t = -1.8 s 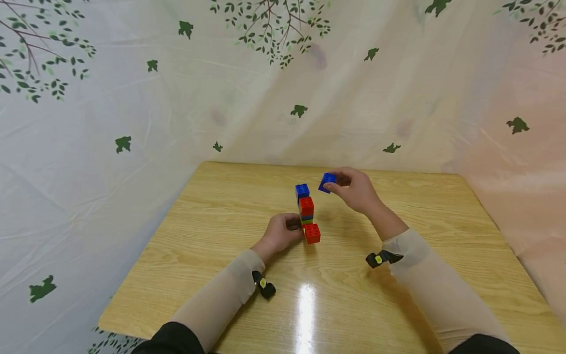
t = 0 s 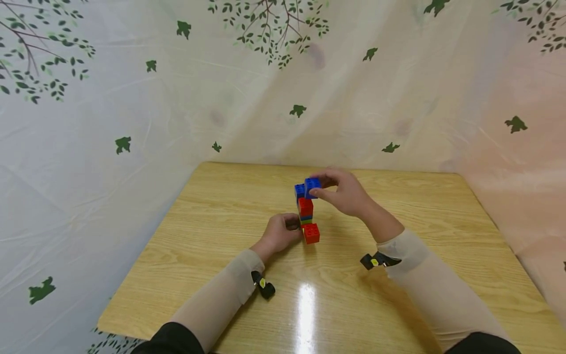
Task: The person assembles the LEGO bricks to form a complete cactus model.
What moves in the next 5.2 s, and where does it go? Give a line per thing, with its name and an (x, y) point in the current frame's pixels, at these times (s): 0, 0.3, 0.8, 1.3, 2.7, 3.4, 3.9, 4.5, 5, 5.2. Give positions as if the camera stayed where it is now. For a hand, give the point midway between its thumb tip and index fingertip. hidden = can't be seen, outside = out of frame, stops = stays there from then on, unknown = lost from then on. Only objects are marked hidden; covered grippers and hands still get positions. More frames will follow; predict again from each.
left hand: (305, 225) (305, 225) (306, 225) (305, 225) (306, 229) (309, 227) (311, 226) (299, 221) (298, 204) (300, 203)
right hand: (311, 186) (308, 189) (306, 192) (305, 194) (308, 193) (325, 227) (329, 225) (331, 220) stops

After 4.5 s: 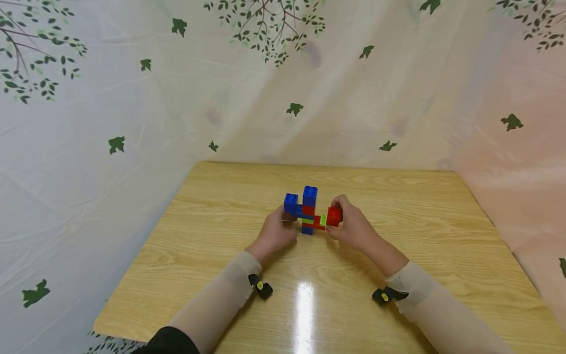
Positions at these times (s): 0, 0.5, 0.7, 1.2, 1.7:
blue square LEGO brick: (310, 196) (311, 195) (312, 190) (312, 191) (313, 208)
multicolored LEGO cactus model: (309, 217) (310, 218) (310, 218) (311, 222) (312, 233)
left hand: (297, 221) (296, 204) (298, 203) (297, 207) (300, 222)
right hand: (329, 219) (332, 218) (332, 217) (333, 220) (333, 234)

